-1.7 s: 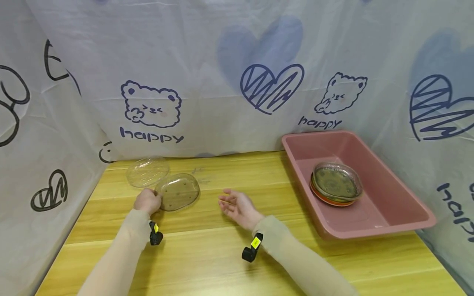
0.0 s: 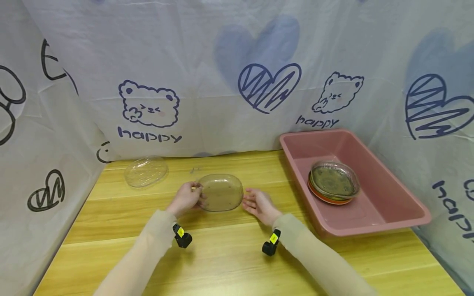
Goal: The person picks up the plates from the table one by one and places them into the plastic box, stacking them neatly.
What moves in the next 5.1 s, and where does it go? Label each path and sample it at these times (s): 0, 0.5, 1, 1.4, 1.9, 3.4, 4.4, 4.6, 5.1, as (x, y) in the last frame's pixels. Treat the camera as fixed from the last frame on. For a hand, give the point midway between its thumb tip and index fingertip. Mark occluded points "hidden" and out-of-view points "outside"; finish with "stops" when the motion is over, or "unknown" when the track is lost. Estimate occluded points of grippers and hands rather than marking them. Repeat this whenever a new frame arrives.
smoky brown transparent plate: (220, 192) (227, 192) (234, 193) (237, 194) (239, 195) (248, 189) (258, 174) (263, 170) (280, 165)
left hand: (203, 186) (209, 184) (215, 185) (218, 186) (221, 187) (223, 181) (229, 175) (234, 173) (247, 170)
right hand: (245, 190) (250, 185) (252, 183) (253, 183) (253, 187) (263, 179) (273, 164) (279, 162) (294, 158)

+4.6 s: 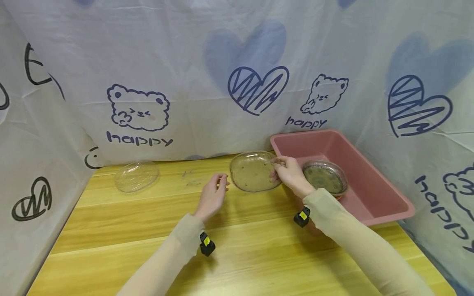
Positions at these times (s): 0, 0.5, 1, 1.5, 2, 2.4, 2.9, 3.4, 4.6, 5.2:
smoky brown transparent plate: (255, 171) (271, 165) (291, 159) (305, 159) (313, 160) (319, 162) (323, 169) (324, 172) (324, 175) (323, 176)
left hand: (226, 174) (239, 171) (258, 173) (276, 181) (288, 189) (303, 200) stops
right hand: (269, 162) (285, 158) (302, 155) (316, 154) (324, 156) (330, 158) (335, 163) (336, 167) (335, 173) unknown

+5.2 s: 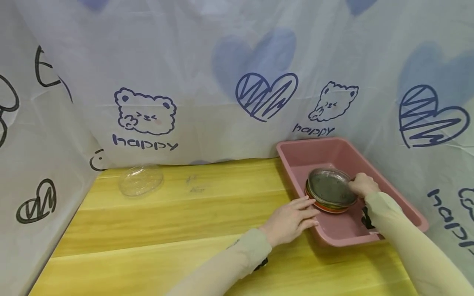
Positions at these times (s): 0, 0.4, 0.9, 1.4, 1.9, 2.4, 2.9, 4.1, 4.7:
clear colorless plate: (141, 180) (141, 180) (141, 180) (141, 180) (141, 180) (141, 180) (141, 179) (162, 193) (196, 198)
left hand: (313, 212) (312, 212) (289, 197) (247, 177) (203, 171) (167, 178) (156, 186) (180, 201) (192, 213)

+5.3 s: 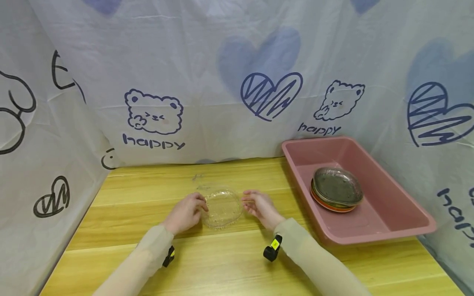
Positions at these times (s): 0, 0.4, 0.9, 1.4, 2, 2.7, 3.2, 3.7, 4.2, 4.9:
clear colorless plate: (221, 208) (222, 208) (222, 208) (222, 208) (226, 211) (234, 212) (238, 205) (239, 196) stops
left hand: (203, 208) (198, 191) (199, 197) (202, 199) (206, 200) (215, 199) (218, 193) (220, 185) (220, 182) (223, 185)
right hand: (242, 193) (246, 189) (246, 191) (246, 192) (248, 192) (256, 192) (260, 189) (258, 185) (255, 185) (253, 191)

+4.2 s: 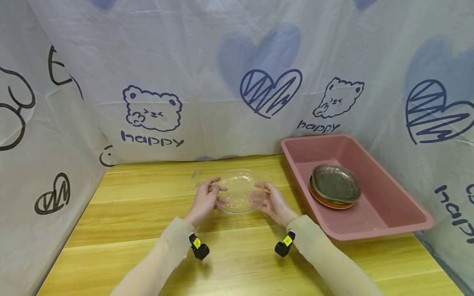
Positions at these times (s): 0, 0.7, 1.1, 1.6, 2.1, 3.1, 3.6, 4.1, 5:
clear colorless plate: (240, 192) (242, 193) (244, 195) (246, 192) (255, 182) (301, 160) (327, 158) (333, 161) (339, 168)
left hand: (219, 180) (222, 183) (224, 184) (222, 180) (227, 178) (264, 173) (287, 181) (309, 197) (313, 204)
right hand: (255, 182) (253, 189) (255, 189) (258, 187) (268, 177) (310, 157) (333, 155) (338, 157) (345, 162)

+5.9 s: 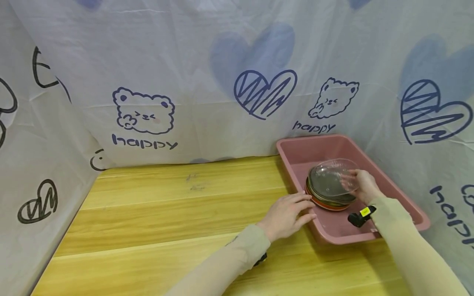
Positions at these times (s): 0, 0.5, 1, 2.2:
right hand: (341, 168) (347, 166) (348, 172) (343, 177)

